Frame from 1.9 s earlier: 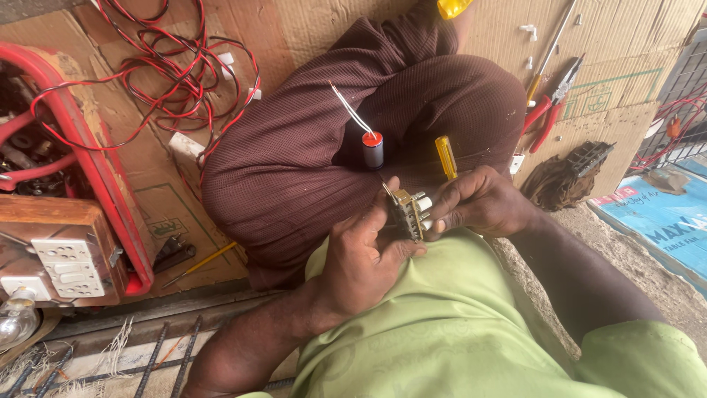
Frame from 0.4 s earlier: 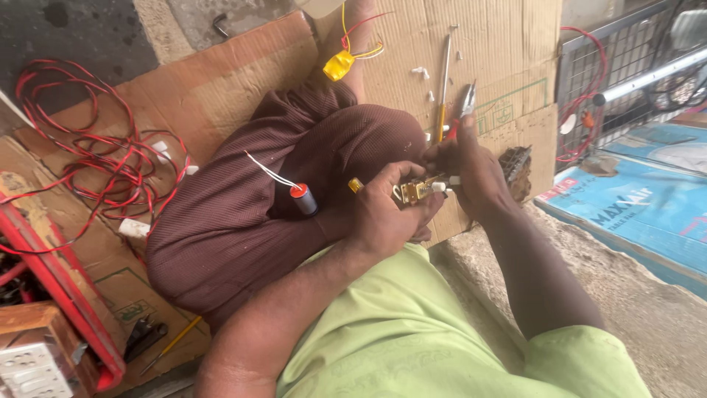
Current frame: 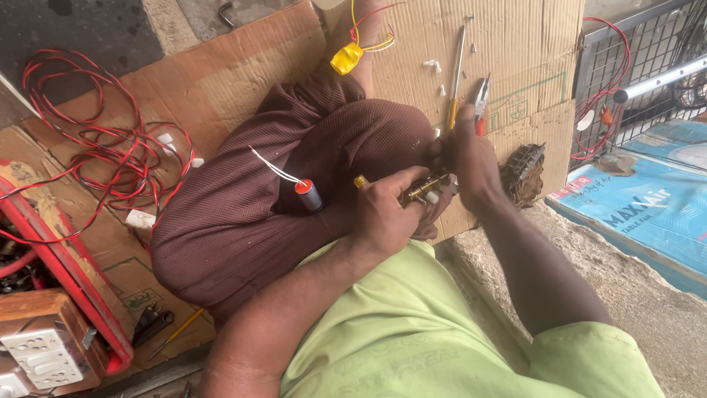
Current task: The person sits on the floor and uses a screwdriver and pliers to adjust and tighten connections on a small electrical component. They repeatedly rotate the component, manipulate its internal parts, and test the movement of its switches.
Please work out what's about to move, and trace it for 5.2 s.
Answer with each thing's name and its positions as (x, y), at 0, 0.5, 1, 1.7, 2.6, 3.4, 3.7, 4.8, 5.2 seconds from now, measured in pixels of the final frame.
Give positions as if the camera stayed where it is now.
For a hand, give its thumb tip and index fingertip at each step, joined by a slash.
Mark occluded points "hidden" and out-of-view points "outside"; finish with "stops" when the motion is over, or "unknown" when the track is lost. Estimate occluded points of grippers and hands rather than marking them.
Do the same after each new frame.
push-button fan switch assembly: (426, 187) (422, 185) (418, 180) (415, 179) (414, 180) (390, 205) (374, 233) (352, 257) (350, 257)
small white button cap: (453, 178) hidden hidden hidden hidden (417, 189) (389, 205) (362, 227) (356, 226)
left hand: (429, 195)/(426, 171) (409, 195)/(420, 170) (408, 187)/(416, 165) (402, 187)/(416, 164) (405, 189)/(414, 162) (390, 265)/(378, 230) (368, 256)/(325, 191) (339, 235)/(343, 203) (333, 233)/(338, 220)
right hand: (474, 103)/(432, 145) (472, 102)/(430, 104) (468, 88)/(428, 103) (465, 89)/(425, 98) (461, 80)/(429, 87) (425, 198)/(418, 180) (399, 207)/(392, 196) (372, 235)/(360, 221) (365, 231)/(356, 219)

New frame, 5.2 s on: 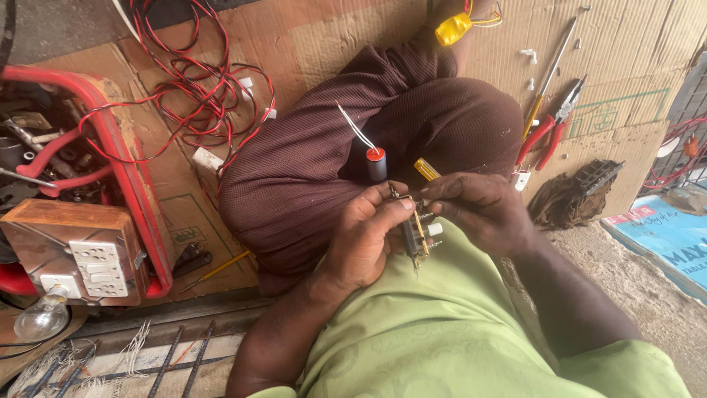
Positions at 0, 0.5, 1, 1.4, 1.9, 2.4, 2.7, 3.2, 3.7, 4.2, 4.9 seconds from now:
push-button fan switch assembly: (414, 232) (412, 230) (363, 230) (387, 219) (392, 224) (389, 232) (391, 235) (394, 231) (395, 224) (388, 225) (392, 208)
small white button cap: (426, 203) (426, 198) (426, 192) (426, 187) hidden hidden hidden hidden hidden hidden hidden
left hand: (403, 206)/(408, 194) (397, 208)/(404, 192) (332, 200)/(338, 159) (364, 194)/(371, 153) (372, 195)/(389, 177) (375, 199)/(394, 188) (379, 201)/(395, 191) (385, 196)/(395, 180) (387, 201)/(385, 171) (381, 219)/(383, 184) (402, 236)/(398, 195)
right hand: (435, 210)/(428, 197) (436, 205)/(432, 196) (548, 160)/(538, 147) (442, 193)/(428, 187) (427, 201)/(410, 189) (422, 208)/(401, 197) (422, 213)/(396, 202) (422, 212)/(401, 199) (513, 166)/(508, 151) (527, 21)/(536, 9) (510, 99)/(515, 101)

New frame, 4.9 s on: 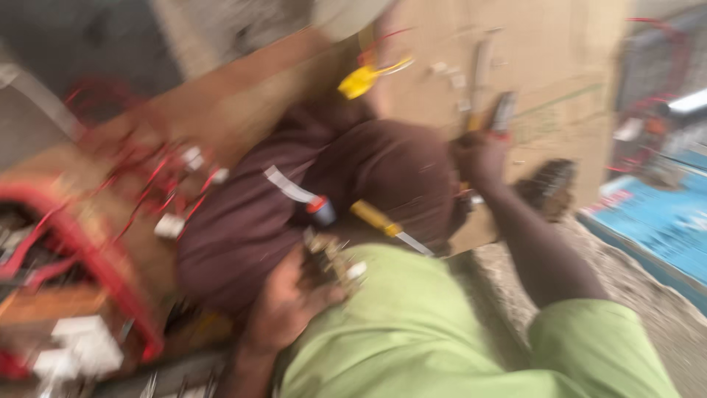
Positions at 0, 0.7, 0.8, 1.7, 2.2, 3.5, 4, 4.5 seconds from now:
push-button fan switch assembly: (330, 263) (369, 255) (371, 253) (369, 268) (372, 268) (369, 262) (370, 258) (423, 234)
small white button cap: hidden (397, 227) (396, 230) (394, 236) (389, 239) (381, 244) (410, 242) (441, 239)
left hand: (341, 291)/(336, 248) (372, 285)/(360, 236) (375, 285)/(363, 237) (376, 298)/(371, 255) (379, 300)/(373, 263) (380, 287)/(367, 288) (374, 287)/(369, 263) (404, 245)/(415, 215)
right hand: (439, 129)/(446, 129) (410, 227)/(401, 219) (408, 228)/(399, 221) (409, 237)/(398, 233) (404, 239)/(393, 233) (390, 247)/(384, 238) (399, 244)/(389, 232) (454, 248)/(450, 226)

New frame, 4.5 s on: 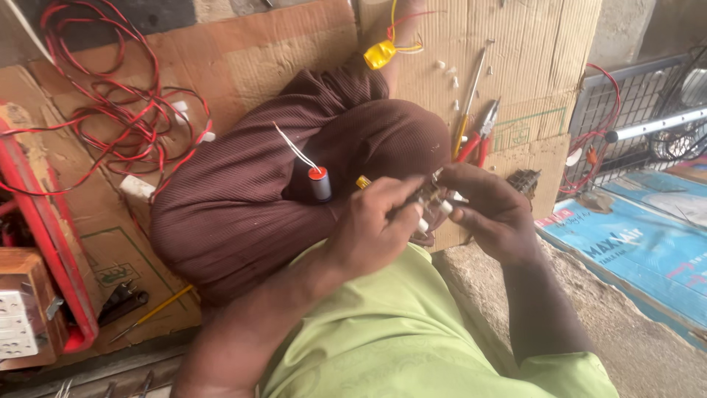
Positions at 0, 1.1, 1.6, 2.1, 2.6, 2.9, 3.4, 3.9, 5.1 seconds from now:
push-button fan switch assembly: (430, 199) (423, 165) (223, 19) (250, 29) (260, 30) (248, 21) (210, 24) hidden hidden
small white button cap: (445, 207) (444, 175) hidden hidden hidden hidden hidden hidden hidden
left hand: (414, 207)/(425, 181) (431, 173)/(425, 138) (248, 1)/outside (264, 38)/(265, 26) (270, 40)/(270, 37) (268, 33)/(267, 31) (232, 4)/(244, 3) (244, 38)/(239, 8) (248, 38)/(250, 23)
right hand: (457, 215)/(455, 194) (446, 176)/(442, 161) outside (217, 11)/(233, 9) (238, 19)/(248, 19) outside outside outside outside

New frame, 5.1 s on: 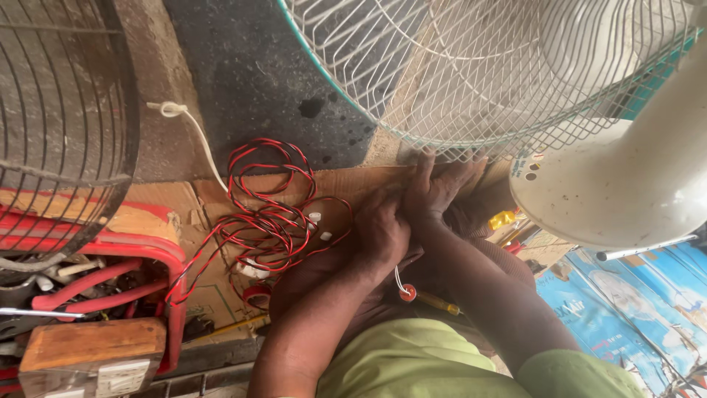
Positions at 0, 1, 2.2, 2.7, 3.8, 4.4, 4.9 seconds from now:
push-button fan switch assembly: hidden hidden (479, 301) (511, 347) (492, 372) (483, 364) (481, 364)
small white button cap: hidden hidden (487, 313) (515, 353) (512, 378) (505, 369) (504, 372)
left hand: (401, 200)/(406, 187) (405, 195)/(408, 180) (484, 332)/(492, 311) (496, 382)/(527, 397) outside/(486, 384) (475, 390)/(469, 364) outside/(478, 381)
right hand: (428, 88)/(515, 75) (446, 102)/(510, 82) (495, 269)/(499, 262) (527, 312)/(538, 306) (522, 364)/(529, 333) (501, 369)/(521, 339) (496, 361)/(517, 327)

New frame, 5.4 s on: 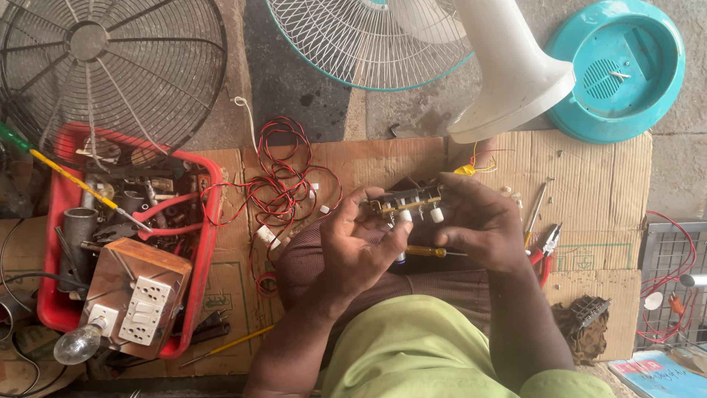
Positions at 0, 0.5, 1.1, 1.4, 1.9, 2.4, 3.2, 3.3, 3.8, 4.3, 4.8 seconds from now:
push-button fan switch assembly: (407, 200) (415, 202) (415, 202) (392, 224) (416, 234) (423, 237) (429, 241) (428, 242) (428, 244) (423, 245) (417, 241)
small white button cap: (436, 214) (442, 210) (442, 207) (442, 223) (442, 246) hidden hidden hidden hidden hidden (442, 250)
left hand: (406, 225)/(389, 192) (402, 232)/(391, 195) (405, 236)/(395, 197) (384, 243)/(377, 214) (408, 242)/(405, 225) (404, 229)/(402, 225) (408, 218)/(406, 227) (408, 219)/(407, 228) (407, 221)/(409, 232) (400, 229)/(398, 234) (407, 239)/(404, 226)
right hand: (442, 235)/(444, 177) (446, 221)/(446, 175) (446, 216)/(446, 174) (427, 234)/(421, 208) (450, 252)/(445, 227) (452, 230)/(442, 226) (452, 216)/(437, 222) (450, 216)/(437, 221) (449, 216)/(438, 220) (445, 223)/(438, 231) (529, 216)/(521, 212)

